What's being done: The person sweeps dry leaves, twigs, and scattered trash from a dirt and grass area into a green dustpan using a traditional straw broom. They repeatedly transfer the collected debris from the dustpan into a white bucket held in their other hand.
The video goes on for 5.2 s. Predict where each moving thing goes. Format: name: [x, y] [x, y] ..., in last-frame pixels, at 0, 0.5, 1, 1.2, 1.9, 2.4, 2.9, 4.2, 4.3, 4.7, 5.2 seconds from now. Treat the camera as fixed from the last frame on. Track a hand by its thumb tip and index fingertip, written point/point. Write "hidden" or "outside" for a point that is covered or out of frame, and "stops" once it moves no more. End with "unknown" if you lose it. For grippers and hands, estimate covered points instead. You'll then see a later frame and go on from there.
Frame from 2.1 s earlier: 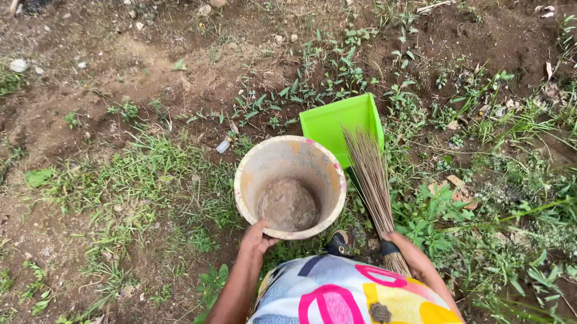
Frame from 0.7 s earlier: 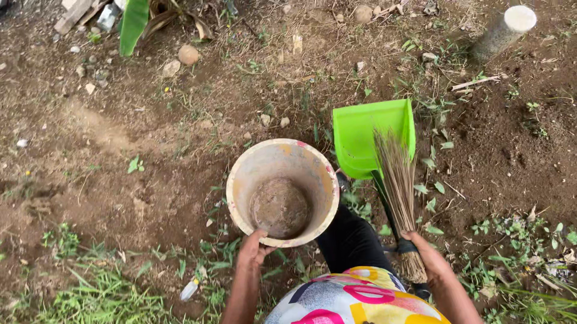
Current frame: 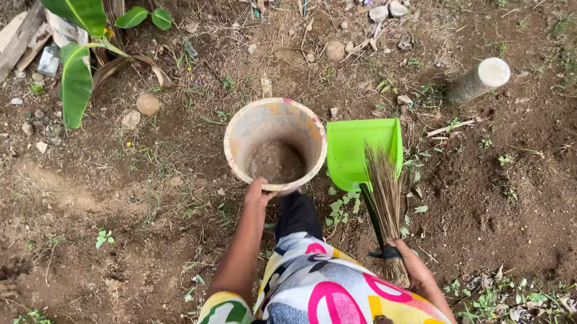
red bucket with white interior: [275, 145] [292, 104] [298, 98] [299, 107] [299, 121] stops
green dustpan with black handle: [362, 153] [357, 73] [341, 41] [344, 49] outside outside outside outside outside outside [419, 4]
straw broom: [387, 209] [375, 109] [360, 75] [362, 79] [414, 35] outside outside outside outside outside outside
purple snack wrapper: hidden hidden hidden hidden outside outside outside outside outside outside [379, 23]
left hand: [265, 178]/[267, 178] [283, 117]/[276, 118] [296, 108]/[295, 110] [298, 117]/[300, 118] [397, 55]/[402, 69] [438, 30]/[441, 34] outside outside outside outside [448, 6]/[452, 5]
right hand: [396, 240]/[384, 243] [377, 127]/[369, 141] [363, 89]/[358, 99] [367, 91]/[361, 103] [416, 50]/[407, 59] outside/[448, 11] outside outside outside outside outside

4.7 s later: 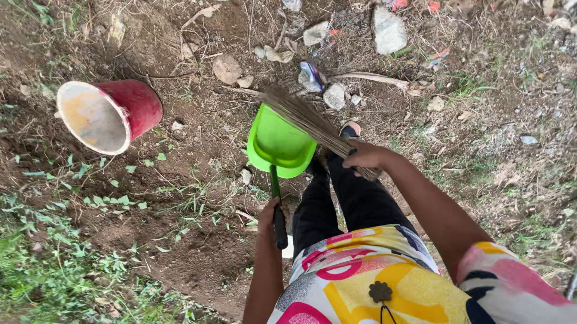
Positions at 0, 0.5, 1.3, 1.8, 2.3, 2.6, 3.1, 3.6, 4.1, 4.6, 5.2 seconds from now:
green dustpan with black handle: [282, 140] [262, 162] [251, 167] [247, 174] [250, 192] [251, 194] [256, 200] [297, 211] [334, 237] [335, 239] [353, 256]
straw broom: [316, 129] [315, 112] [277, 139] [269, 183] [238, 148] [244, 156] [269, 207] [271, 143] [323, 209] [313, 214] [335, 250]
purple snack wrapper: [312, 75] [295, 92] [278, 142] [267, 171] [272, 177] [272, 179] [265, 176] [306, 183] [340, 206] [342, 200] [365, 216]
curved dry leaf strip: [243, 91] [243, 91] [243, 91] [247, 139] [251, 162] [252, 158] [249, 158] [281, 171] [319, 204] [322, 201] [345, 222]
left hand: [279, 194]/[282, 200] [264, 201]/[267, 204] [256, 197]/[258, 196] [258, 200]/[259, 199] [257, 228]/[260, 223] [256, 222]/[259, 218] [274, 229]/[278, 227] [325, 244]/[329, 240] [354, 254]/[356, 251] [366, 256]/[369, 254] [385, 273]/[387, 270]
right hand: [348, 168]/[350, 144] [323, 154]/[336, 128] [307, 160]/[302, 130] [294, 202]/[295, 174] [275, 166]/[262, 144] [279, 175]/[271, 146] [308, 212]/[293, 187] [314, 161]/[304, 132] [358, 208]/[342, 187] [345, 212]/[331, 197] [362, 247]/[340, 234]

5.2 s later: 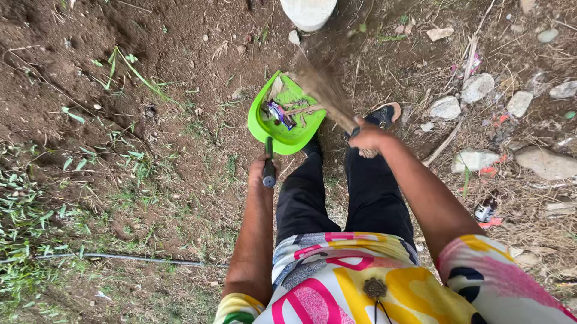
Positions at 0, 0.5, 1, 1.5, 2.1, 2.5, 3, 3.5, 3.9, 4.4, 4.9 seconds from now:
green dustpan with black handle: [286, 113] [277, 119] [239, 72] outside outside outside [172, 16] [163, 13] outside outside outside
straw broom: [329, 99] [315, 134] [324, 57] outside outside outside outside outside outside outside outside
purple snack wrapper: [279, 114] [275, 123] [237, 83] outside outside outside [176, 14] outside outside outside outside
curved dry leaf strip: [275, 88] [271, 92] [219, 35] outside outside hidden hidden hidden hidden hidden hidden
long flat pale stick: outside outside outside outside outside [208, 40] [220, 54] [200, 59] outside outside outside
left hand: [269, 155]/[271, 157] [268, 157]/[270, 159] [225, 128]/[230, 132] [206, 49]/[210, 54] [215, 29]/[217, 32] [200, 36]/[203, 38] [184, 75]/[187, 79] [177, 82]/[181, 87] [161, 9]/[165, 14] outside outside
right hand: [352, 144]/[358, 112] [319, 166]/[322, 161] [376, 152]/[389, 101] outside outside outside [237, 33]/[250, 3] [204, 24]/outside outside outside outside

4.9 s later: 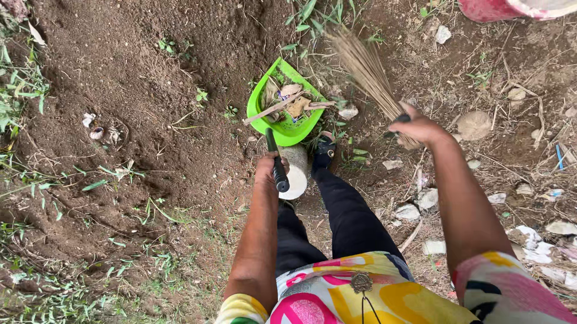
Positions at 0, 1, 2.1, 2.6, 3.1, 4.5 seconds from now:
green dustpan with black handle: [285, 103] [300, 128] outside outside outside outside
straw broom: [374, 83] [341, 170] outside outside outside outside
purple snack wrapper: [287, 103] [287, 105] outside outside outside outside
long flat pale stick: [272, 108] [267, 144] [546, 22] outside hidden outside
left hand: [278, 152]/[279, 156] [288, 179]/[290, 184] [566, 171]/[555, 176] outside outside outside
right hand: [391, 130]/[403, 104] [365, 217]/[371, 182] outside outside outside outside

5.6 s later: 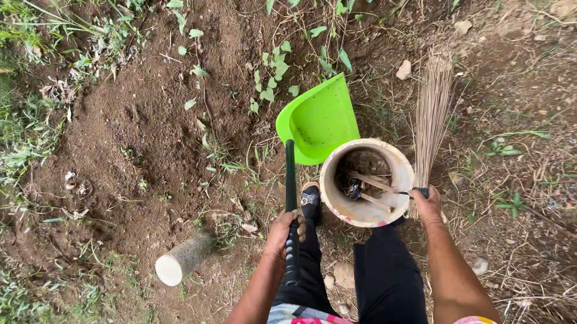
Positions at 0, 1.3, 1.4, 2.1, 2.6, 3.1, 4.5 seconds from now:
red bucket with white interior: [367, 183] [531, 116] [539, 77] outside outside outside outside
green dustpan with black handle: [318, 121] [442, 15] outside outside outside outside outside
straw broom: [431, 126] outside outside outside outside hidden hidden
left hand: [296, 212]/[297, 213] [368, 141]/[371, 150] [369, 106]/[375, 117] outside outside outside outside
right hand: [409, 187]/[418, 186] outside outside outside outside outside unknown

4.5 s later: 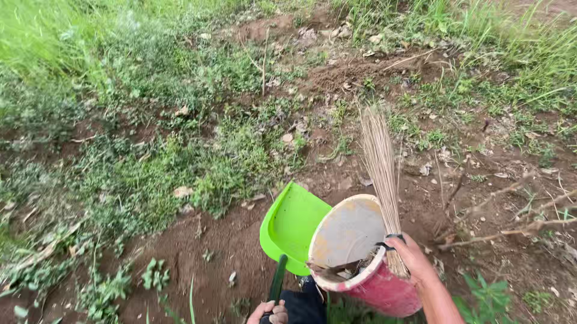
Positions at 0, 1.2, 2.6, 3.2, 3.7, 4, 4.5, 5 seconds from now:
red bucket with white interior: [362, 255] [350, 85] outside outside outside outside [320, 9] [319, 12]
green dustpan with black handle: [293, 229] [304, 68] outside outside outside outside [304, 6] outside
straw broom: [383, 184] [379, 63] outside outside outside outside [326, 15] [324, 13]
left hand: [274, 294]/[282, 294] [291, 84]/[295, 84] outside outside outside outside outside/[296, 0] outside
right hand: [390, 239]/[387, 238] [370, 80]/[371, 88] outside outside outside outside/[317, 1] [320, 18]/[323, 22] [323, 13]/[325, 19]

